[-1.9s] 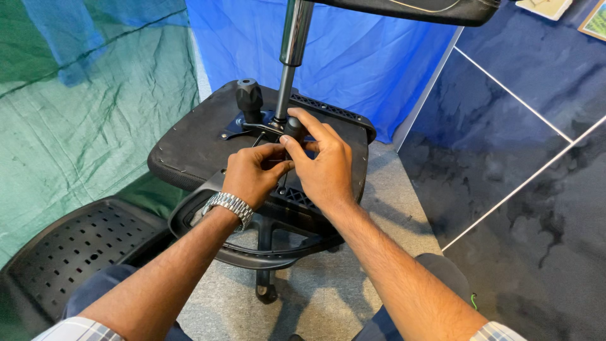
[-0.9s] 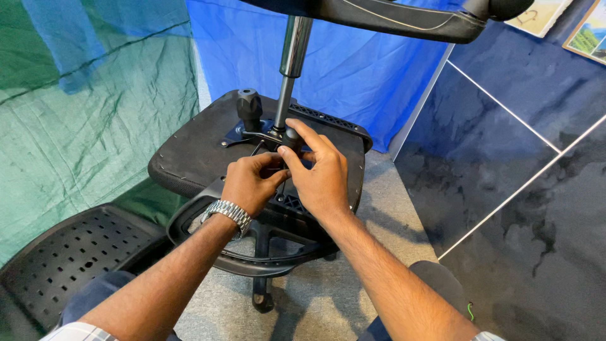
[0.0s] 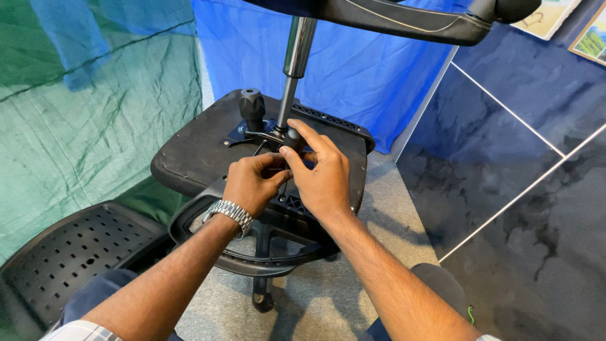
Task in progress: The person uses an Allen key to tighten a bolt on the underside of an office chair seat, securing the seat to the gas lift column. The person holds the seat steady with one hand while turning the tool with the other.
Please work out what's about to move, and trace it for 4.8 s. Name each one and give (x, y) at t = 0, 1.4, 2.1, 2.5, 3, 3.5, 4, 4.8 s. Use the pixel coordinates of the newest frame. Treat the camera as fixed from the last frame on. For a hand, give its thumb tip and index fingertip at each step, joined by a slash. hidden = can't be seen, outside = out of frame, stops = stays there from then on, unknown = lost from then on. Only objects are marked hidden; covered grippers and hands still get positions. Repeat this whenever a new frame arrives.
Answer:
left hand: (291, 171)/(284, 161) (287, 172)/(282, 160) (289, 176)/(287, 161) (293, 176)/(287, 161) (293, 155)/(291, 139) stops

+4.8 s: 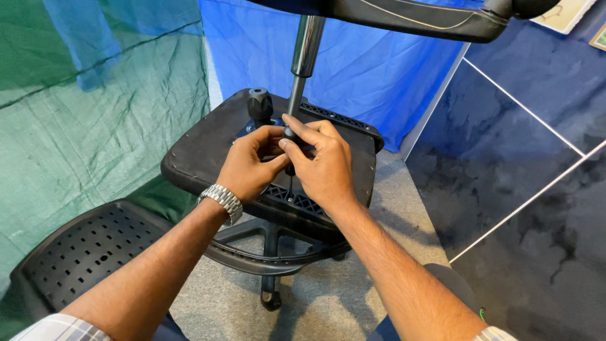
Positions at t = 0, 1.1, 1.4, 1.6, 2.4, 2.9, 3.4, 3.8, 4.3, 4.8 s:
left hand: (290, 152)/(290, 136) (291, 151)/(294, 133) (292, 149)/(296, 131) (293, 143)/(298, 124) (291, 149)/(295, 131) (293, 153)/(292, 127) (293, 156)/(294, 131) (293, 159)/(288, 146) (292, 153)/(289, 142) (289, 148)/(288, 134)
right hand: (282, 142)/(285, 115) (290, 142)/(290, 118) (291, 141)/(291, 116) (294, 136)/(293, 110) (290, 140)/(290, 115) (289, 143)/(290, 116) (286, 140)/(290, 112) (282, 138)/(286, 117) stops

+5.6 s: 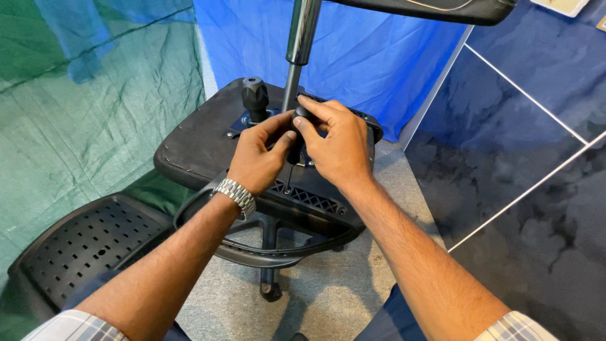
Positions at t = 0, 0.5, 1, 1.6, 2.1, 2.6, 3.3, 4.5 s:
left hand: (293, 134)/(295, 115) (296, 133)/(296, 112) (295, 132)/(292, 122) (290, 134)/(279, 99) (289, 133)/(292, 117) (289, 131)/(291, 112) (289, 133)/(290, 114) (294, 138)/(292, 120)
right hand: (296, 118)/(300, 93) (291, 120)/(292, 96) (287, 118)/(289, 100) (284, 119)/(285, 95) (285, 114)/(289, 92) (285, 121)/(288, 93) (292, 121)/(291, 99) (292, 118)/(286, 97)

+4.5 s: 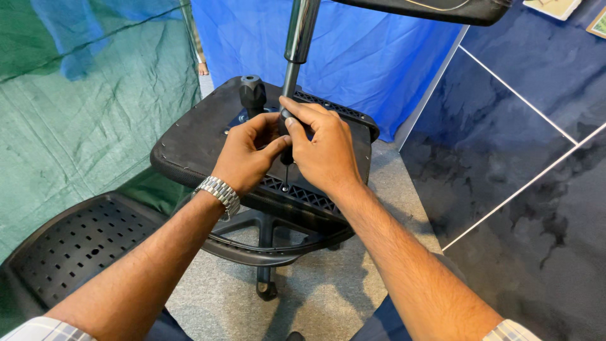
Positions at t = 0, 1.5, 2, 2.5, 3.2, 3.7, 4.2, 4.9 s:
left hand: (290, 139)/(288, 120) (293, 130)/(283, 117) (292, 132)/(281, 116) (292, 127)/(286, 107) (290, 125)/(286, 114) (293, 132)/(287, 117) (293, 132)/(286, 118) (294, 131)/(292, 119)
right hand: (288, 119)/(282, 98) (282, 123)/(283, 96) (281, 123)/(284, 98) (287, 120)/(290, 88) (285, 122)/(290, 95) (281, 122)/(289, 97) (288, 121)/(294, 99) (287, 116)/(291, 90)

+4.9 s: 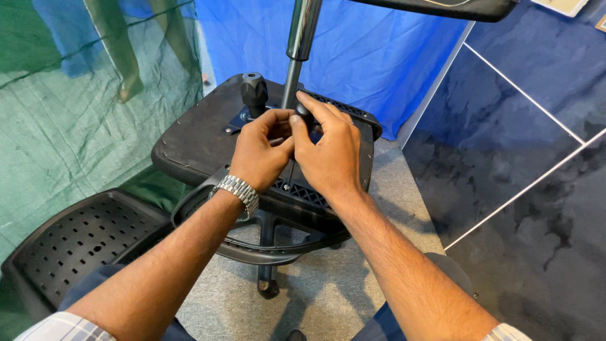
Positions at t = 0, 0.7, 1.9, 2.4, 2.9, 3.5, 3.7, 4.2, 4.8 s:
left hand: (300, 130)/(298, 118) (298, 130)/(298, 121) (300, 131)/(293, 125) (299, 132)/(292, 125) (293, 128)/(280, 123) (293, 130)/(280, 125) (292, 130)/(280, 124) (292, 129)/(281, 125) (285, 126)/(280, 124)
right hand: (294, 115)/(298, 89) (303, 115)/(308, 93) (288, 117)/(295, 93) (288, 117)/(292, 93) (284, 122)/(290, 92) (283, 123)/(287, 93) (282, 123)/(286, 93) (283, 123)/(287, 93) (278, 125)/(288, 94)

